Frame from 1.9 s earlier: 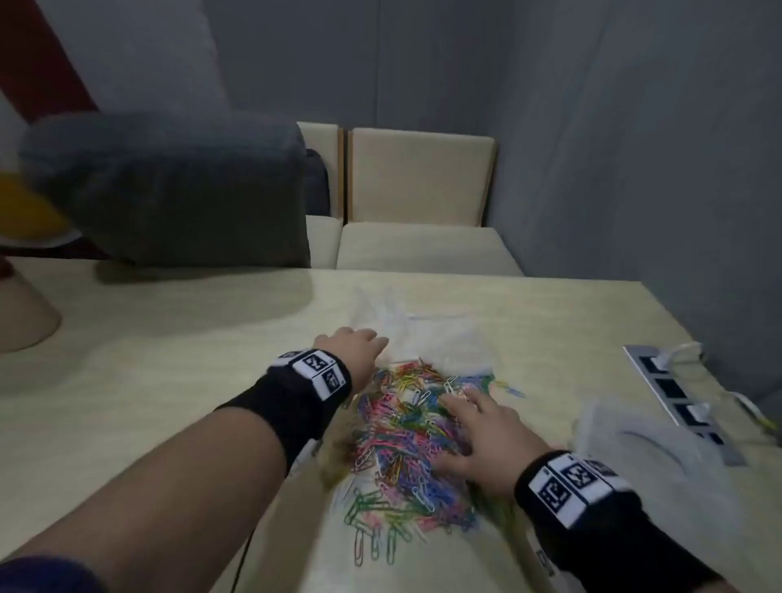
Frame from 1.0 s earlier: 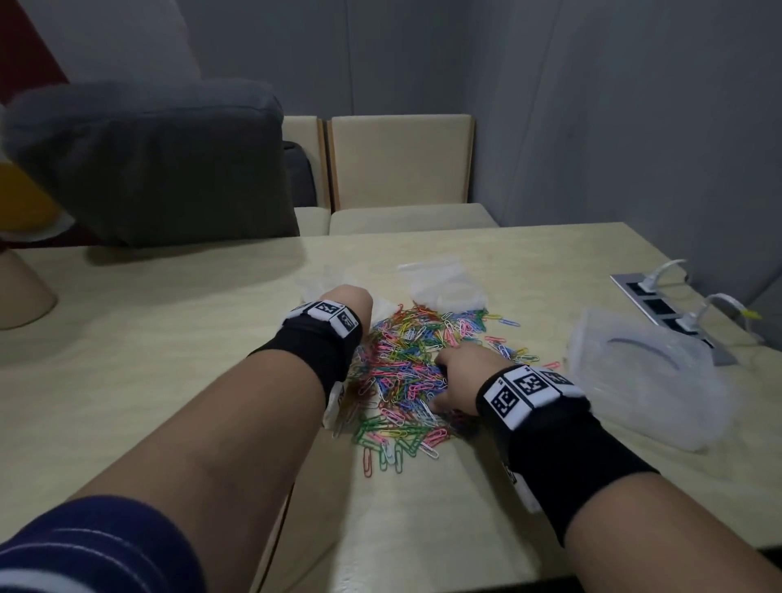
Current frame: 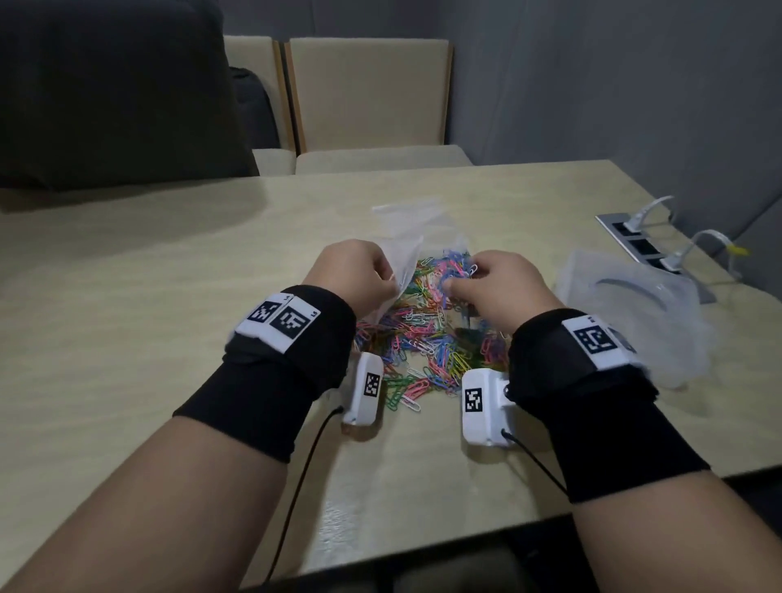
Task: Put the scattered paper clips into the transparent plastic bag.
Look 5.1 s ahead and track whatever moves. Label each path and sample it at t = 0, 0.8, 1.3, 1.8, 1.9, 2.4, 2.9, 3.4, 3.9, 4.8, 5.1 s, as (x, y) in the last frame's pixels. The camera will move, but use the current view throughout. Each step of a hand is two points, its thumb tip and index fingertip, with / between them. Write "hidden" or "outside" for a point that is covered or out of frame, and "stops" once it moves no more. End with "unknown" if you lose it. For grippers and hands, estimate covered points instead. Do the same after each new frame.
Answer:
transparent plastic bag: (401, 271) (422, 303) (427, 296) (419, 295) (420, 296) (419, 295) (421, 323) (418, 320) (419, 295) (421, 289) (422, 284)
pile of colorful paper clips: (425, 336) (425, 336) (425, 336) (436, 337) (437, 337) (431, 355) stops
left hand: (393, 280)/(389, 287) (430, 277)/(427, 285) (429, 279)/(423, 287) (416, 281)/(413, 293) (416, 284)/(413, 298) (415, 284)/(412, 304) (424, 289)/(422, 301) (424, 279)/(427, 293) (422, 264)/(424, 271) (417, 257)/(414, 268) (410, 254)/(411, 271)
right hand: (440, 278)/(453, 271) (434, 292)/(438, 288) (438, 288)/(436, 278) (438, 378)/(469, 336) (454, 362)/(469, 337) (454, 296)/(460, 291) (438, 298)/(439, 287) (455, 305)/(443, 295) (436, 266)/(452, 282) (450, 259)/(437, 262) (424, 322)/(442, 320)

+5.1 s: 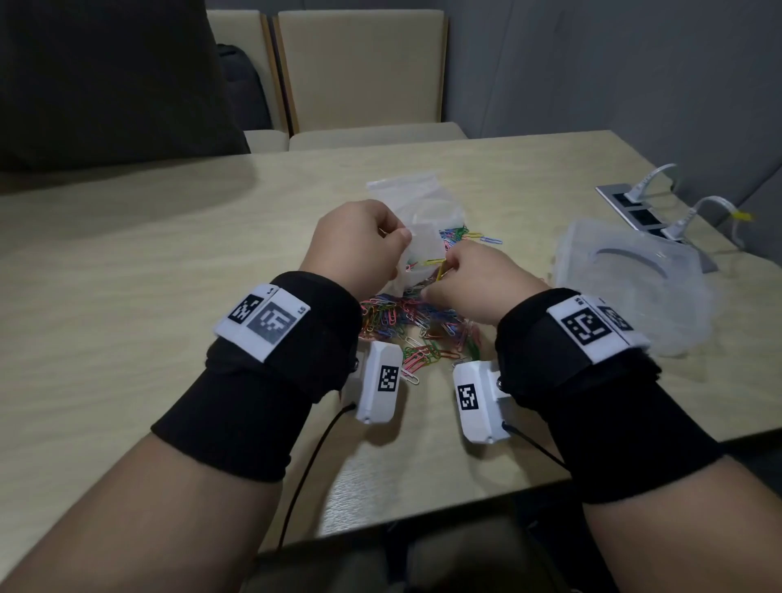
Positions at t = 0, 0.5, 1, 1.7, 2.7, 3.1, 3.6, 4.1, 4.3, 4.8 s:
transparent plastic bag: (418, 254) (410, 263) (397, 256) (402, 260) (381, 257) (364, 261) (374, 266) (383, 275) (383, 281) (387, 275)
pile of colorful paper clips: (415, 318) (415, 318) (412, 299) (406, 308) (406, 308) (388, 289) (401, 313) stops
left hand: (405, 224)/(406, 240) (393, 225)/(394, 243) (383, 220)/(385, 237) (390, 227)/(391, 241) (363, 223)/(364, 238) (352, 221)/(347, 237) (362, 233)/(363, 250) (380, 244)/(378, 259) stops
right hand: (421, 294)/(439, 291) (447, 234)/(439, 250) (433, 308)/(429, 291) (419, 245)/(428, 237) (430, 241)/(428, 233) (393, 328)/(396, 289) (421, 292)/(430, 290) (408, 251)/(414, 245) (408, 259)/(393, 259) (417, 292)/(451, 287)

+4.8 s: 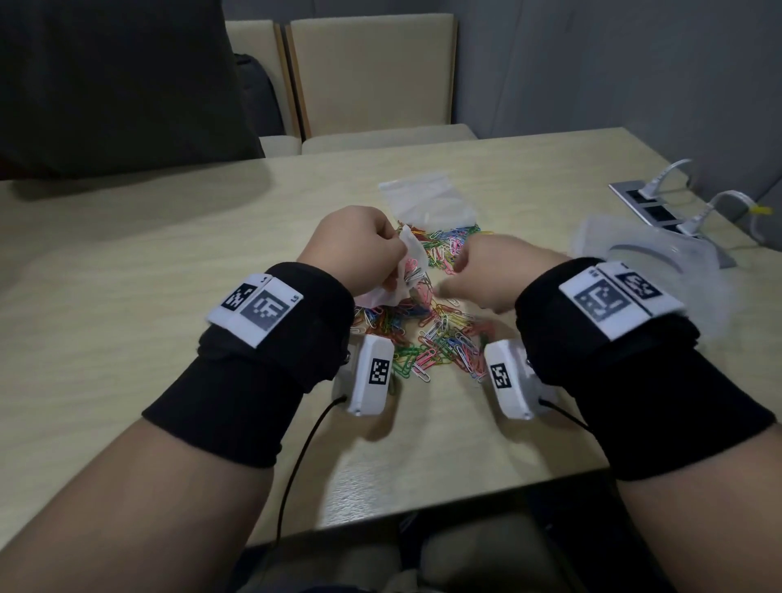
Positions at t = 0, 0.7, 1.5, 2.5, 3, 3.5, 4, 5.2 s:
transparent plastic bag: (401, 271) (394, 270) (388, 288) (377, 271) (367, 266) (377, 267) (391, 272) (399, 275)
pile of colorful paper clips: (430, 312) (420, 294) (410, 319) (415, 291) (406, 283) (408, 287) (414, 305) (428, 296)
left hand: (398, 240)/(397, 257) (383, 245)/(382, 261) (388, 250)/(384, 263) (360, 246)/(365, 259) (350, 237)/(352, 249) (361, 243)/(363, 256) (379, 250)/(379, 263) (386, 245)/(383, 261)
right hand: (430, 287)/(464, 283) (447, 316)/(444, 318) (401, 251)/(402, 248) (442, 403)/(458, 340) (378, 352)/(390, 284) (432, 303)/(422, 297) (413, 244)/(423, 247) (463, 326)/(468, 326)

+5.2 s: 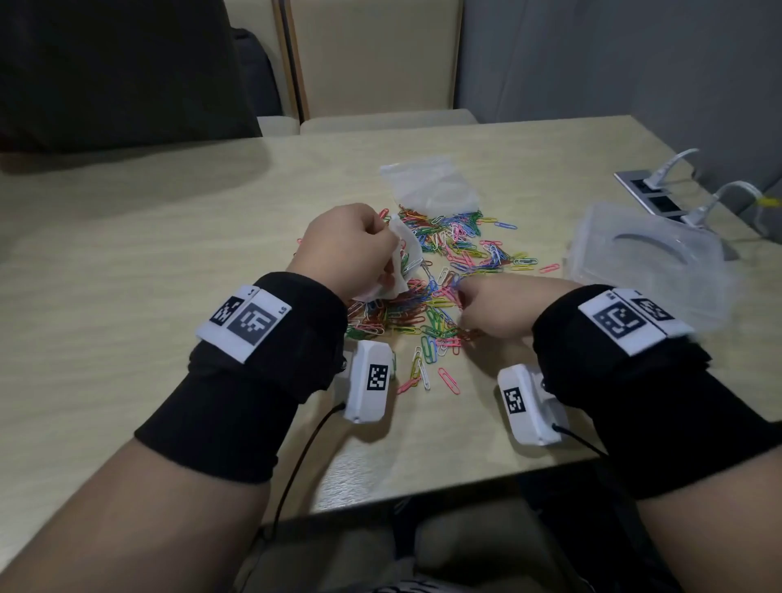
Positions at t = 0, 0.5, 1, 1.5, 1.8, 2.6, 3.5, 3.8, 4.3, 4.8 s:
transparent plastic bag: (401, 259) (399, 258) (400, 260) (397, 260) (393, 270) (391, 264) (375, 255) (354, 247) (314, 244) (372, 258)
pile of colorful paper clips: (430, 281) (430, 280) (426, 280) (414, 303) (414, 303) (414, 303) (414, 303) (414, 303) (377, 260) (397, 301)
left hand: (389, 227)/(385, 244) (390, 231)/(383, 249) (388, 230)/(382, 247) (386, 227)/(381, 244) (393, 228)/(388, 242) (379, 223)/(380, 241) (363, 218)/(364, 233) (334, 197)/(339, 214) (273, 156)/(275, 172) (368, 215)/(366, 238)
right hand: (465, 312)/(469, 313) (419, 292)/(451, 257) (446, 289)/(439, 282) (433, 252)/(438, 243) (401, 229)/(408, 236) (420, 228)/(417, 247) (402, 229)/(402, 212) (392, 230)/(381, 234) (381, 327)/(374, 288) (419, 281)/(426, 271)

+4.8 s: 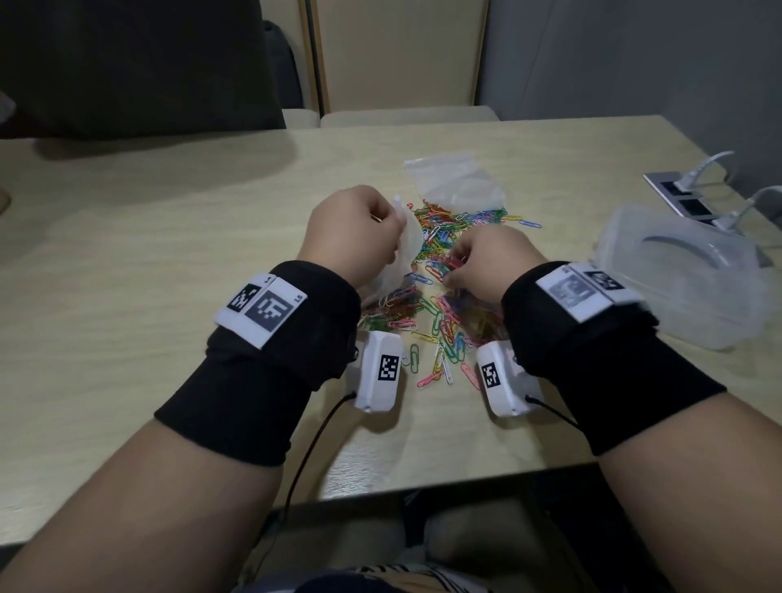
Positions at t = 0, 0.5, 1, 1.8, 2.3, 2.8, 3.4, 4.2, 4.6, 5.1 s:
transparent plastic bag: (401, 251) (405, 270) (410, 269) (396, 261) (392, 262) (396, 262) (392, 260) (384, 260) (386, 260) (392, 261)
pile of colorful paper clips: (434, 279) (434, 279) (434, 279) (448, 282) (440, 281) (437, 277) (439, 276) (421, 256) (420, 252) (421, 276)
left hand: (398, 208)/(395, 231) (404, 229)/(411, 245) (407, 231)/(410, 246) (390, 217)/(393, 229) (387, 217)/(392, 229) (389, 220)/(391, 232) (386, 217)/(388, 231) (377, 217)/(379, 229) (376, 222)/(379, 234) (384, 228)/(387, 240)
right hand: (445, 276)/(451, 267) (423, 225)/(427, 227) (425, 238)/(420, 231) (484, 379)/(523, 331) (459, 364)/(482, 349) (455, 312)/(461, 312) (458, 313)/(474, 324) (402, 317)/(451, 255) (436, 282)/(434, 264) (439, 271)/(437, 260)

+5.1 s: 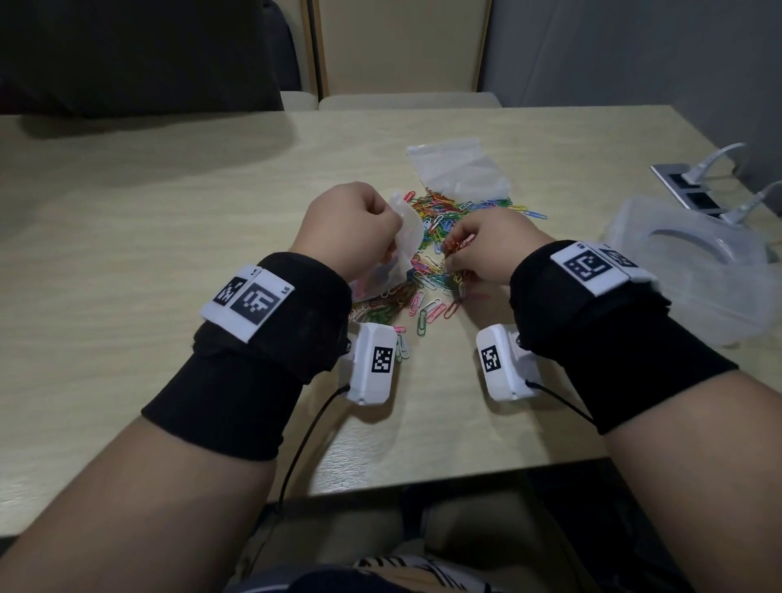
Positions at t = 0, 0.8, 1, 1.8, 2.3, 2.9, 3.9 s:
transparent plastic bag: (396, 251) (390, 266) (392, 266) (336, 240) (362, 245) (373, 257) (278, 204)
pile of colorful paper clips: (434, 254) (434, 254) (434, 254) (417, 229) (404, 271) (404, 271) (407, 212)
left hand: (388, 217)/(391, 229) (395, 214)/(398, 228) (396, 214)/(399, 226) (312, 181)/(318, 192) (357, 200)/(361, 216) (370, 199)/(373, 213) (237, 126)/(248, 131)
right hand: (443, 262)/(441, 251) (432, 227)/(417, 216) (423, 225)/(411, 216) (399, 284)/(394, 271) (403, 245)/(422, 255) (394, 214)/(394, 214) (346, 265)/(351, 251)

